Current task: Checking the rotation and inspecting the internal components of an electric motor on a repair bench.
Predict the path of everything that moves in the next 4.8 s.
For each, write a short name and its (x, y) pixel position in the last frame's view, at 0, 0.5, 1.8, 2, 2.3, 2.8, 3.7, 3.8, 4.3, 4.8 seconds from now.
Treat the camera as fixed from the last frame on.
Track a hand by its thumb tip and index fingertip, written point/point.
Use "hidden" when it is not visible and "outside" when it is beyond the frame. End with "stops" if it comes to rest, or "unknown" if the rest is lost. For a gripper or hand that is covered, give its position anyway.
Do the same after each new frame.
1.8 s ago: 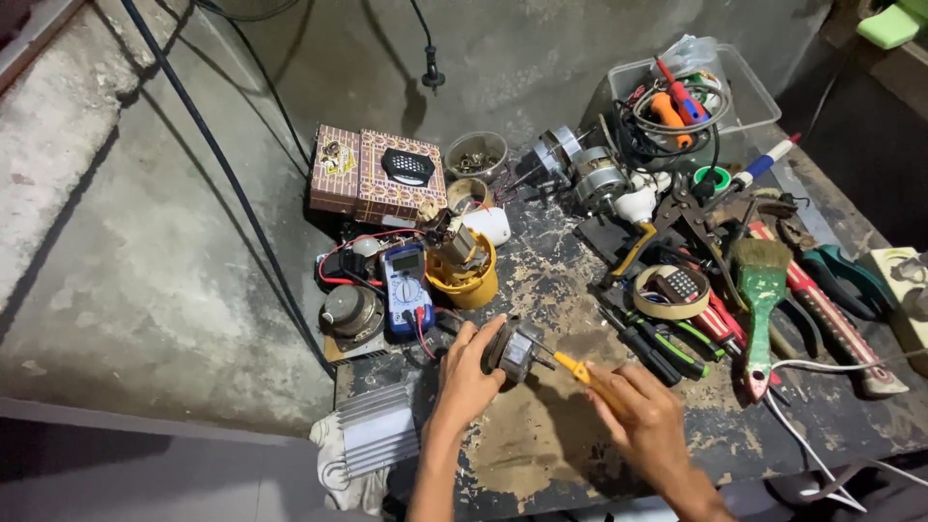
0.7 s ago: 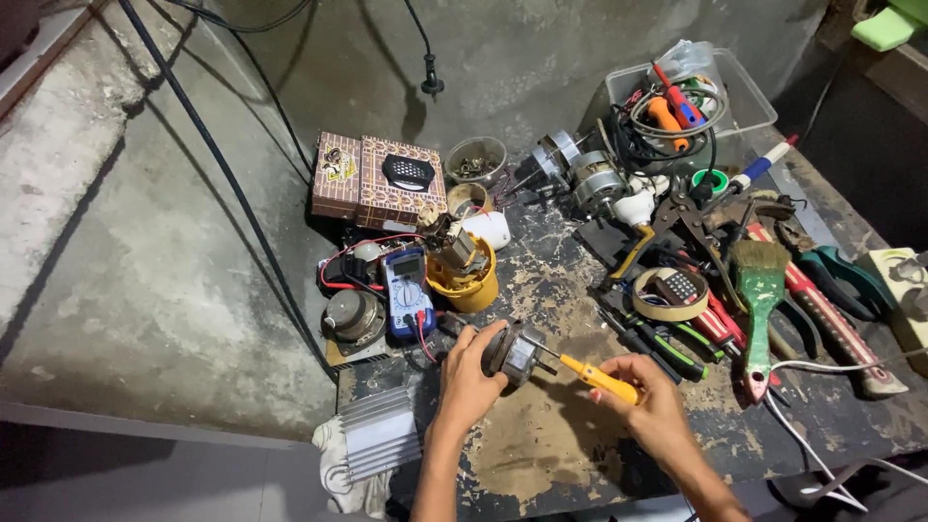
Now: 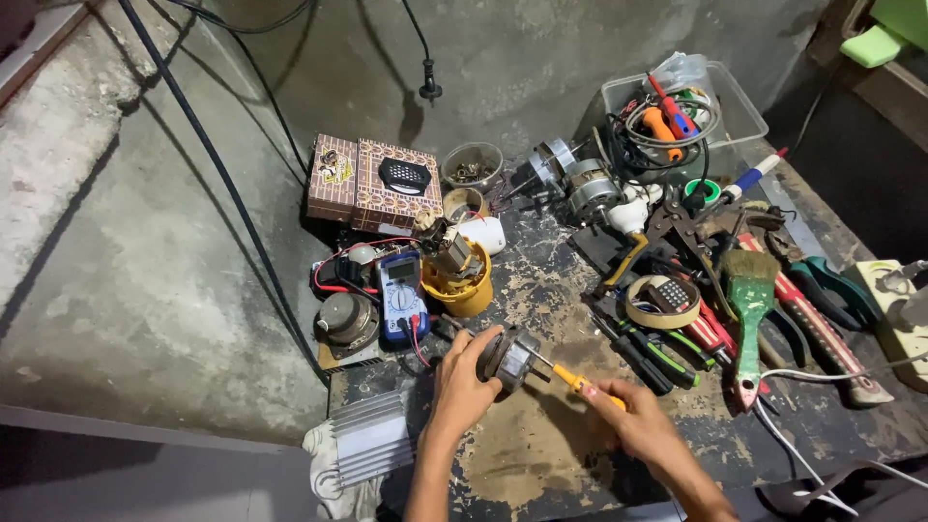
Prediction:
small gray metal electric motor: (509, 360) (509, 360) (517, 337) stops
yellow-handled screwdriver: (576, 381) (581, 379) (595, 332) (592, 324) (595, 332) (595, 334) (593, 335) (595, 333) (593, 329) (604, 328)
left hand: (489, 381)/(497, 327) (493, 378)/(499, 323) (505, 294)/(505, 290) (499, 297)/(493, 294) (502, 297)/(501, 294) (506, 296)/(508, 295) (509, 297)/(514, 295) (510, 297)/(514, 294) (505, 295)/(511, 290) (511, 299)/(512, 299)
right hand: (592, 394)/(581, 397) (591, 397)/(587, 386) (602, 332)/(600, 342) (597, 340)/(600, 323) (597, 327)/(601, 350) (602, 337)/(598, 348) (594, 327)/(595, 346) (601, 329)/(598, 343) (601, 338)/(599, 349) (607, 321)/(609, 334)

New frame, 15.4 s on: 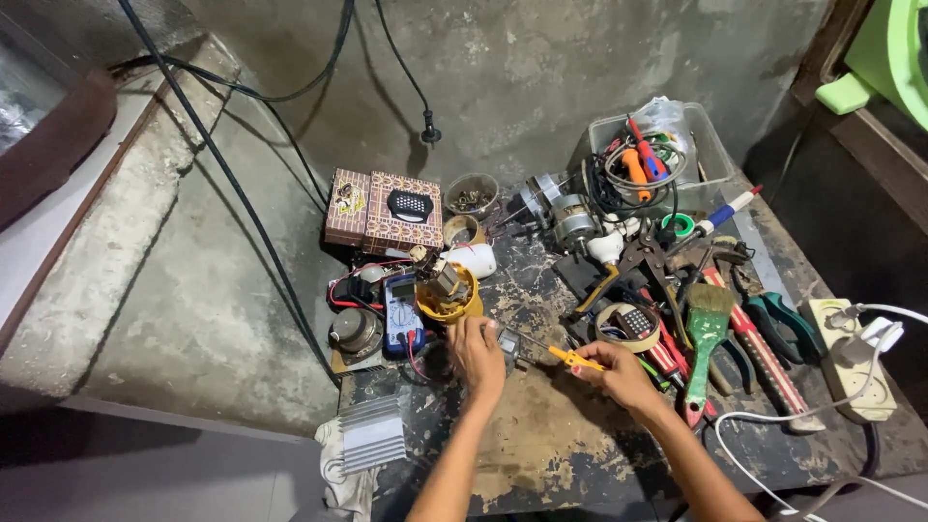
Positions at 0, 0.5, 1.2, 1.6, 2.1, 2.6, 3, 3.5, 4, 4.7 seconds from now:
small gray metal electric motor: (506, 348) (501, 348) (495, 347) (495, 347) (495, 347) (495, 347) (496, 342) (495, 351) (489, 368) (487, 354)
yellow-handled screwdriver: (570, 358) (573, 363) (608, 389) (591, 418) (586, 423) stops
left hand: (492, 324)/(490, 326) (513, 349)/(514, 342) (522, 390)/(522, 394) (507, 420)/(509, 405) (498, 416)/(498, 394) (495, 381)/(489, 364) (518, 357)/(468, 324) (503, 361)/(472, 338) (480, 384)/(469, 349) (477, 366)/(472, 350)
right hand: (573, 372)/(573, 359) (574, 375)/(576, 363) (610, 406)/(613, 388) (596, 433)/(598, 414) stops

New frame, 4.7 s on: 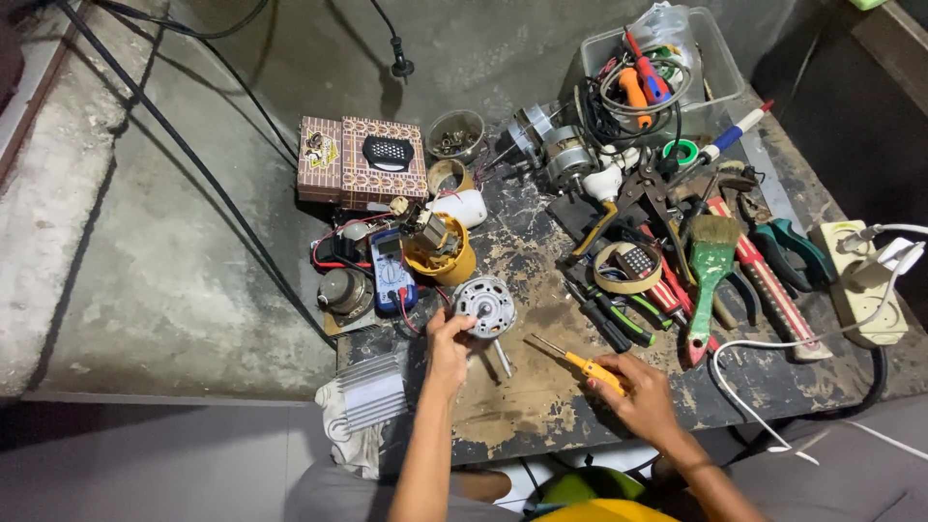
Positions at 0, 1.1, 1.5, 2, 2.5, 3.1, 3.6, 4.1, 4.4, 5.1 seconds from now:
small gray metal electric motor: (483, 307) (467, 327) (473, 339) (496, 307) stops
yellow-handled screwdriver: (586, 367) (585, 365) (584, 365) (584, 365) (556, 358) (532, 341) (529, 340) (534, 340) (529, 334) (538, 331)
left hand: (473, 321)/(467, 304) (468, 351)/(451, 313) (476, 366)/(450, 320) (515, 327)/(466, 307) (498, 327)/(469, 298) (499, 331)/(471, 304) (498, 331)/(471, 304) (500, 331)/(472, 304) (500, 329)/(473, 304) (470, 309)/(473, 299)
right hand: (596, 379)/(594, 362) (598, 377)/(596, 360) (595, 381)/(595, 360) (593, 379)/(594, 362) (572, 378)/(566, 352) (545, 361)/(542, 348) (547, 357)/(546, 355) (556, 332)/(546, 338) (546, 353)/(541, 354) (548, 352)/(545, 330)

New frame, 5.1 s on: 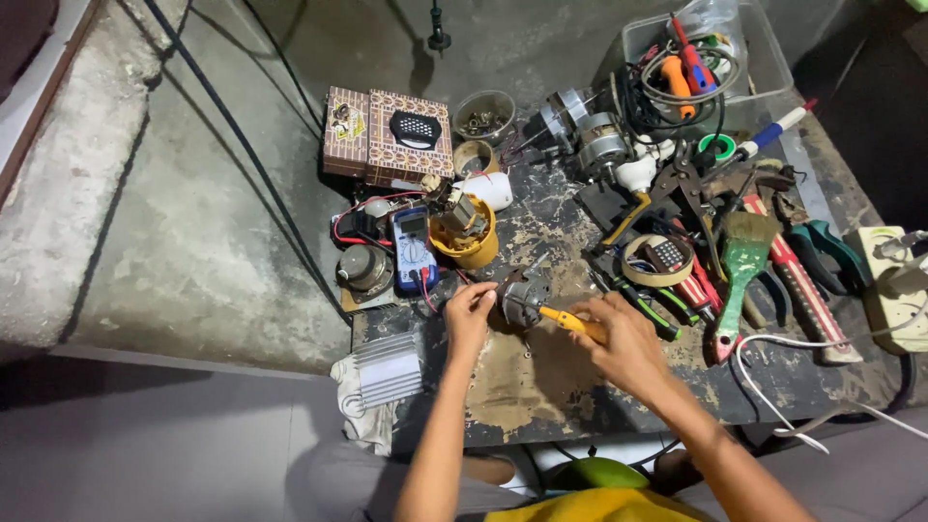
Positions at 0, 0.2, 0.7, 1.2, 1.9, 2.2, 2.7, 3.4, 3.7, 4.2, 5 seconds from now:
right hand: (574, 341)/(572, 318) (571, 337)/(578, 352) (573, 334)/(580, 357) (569, 328)/(581, 350) (583, 346)/(581, 322) (572, 334)/(575, 337) (572, 341)/(573, 338) (569, 343)/(565, 321) (572, 331)/(579, 358) (575, 335)/(581, 352) (573, 362)/(577, 330)

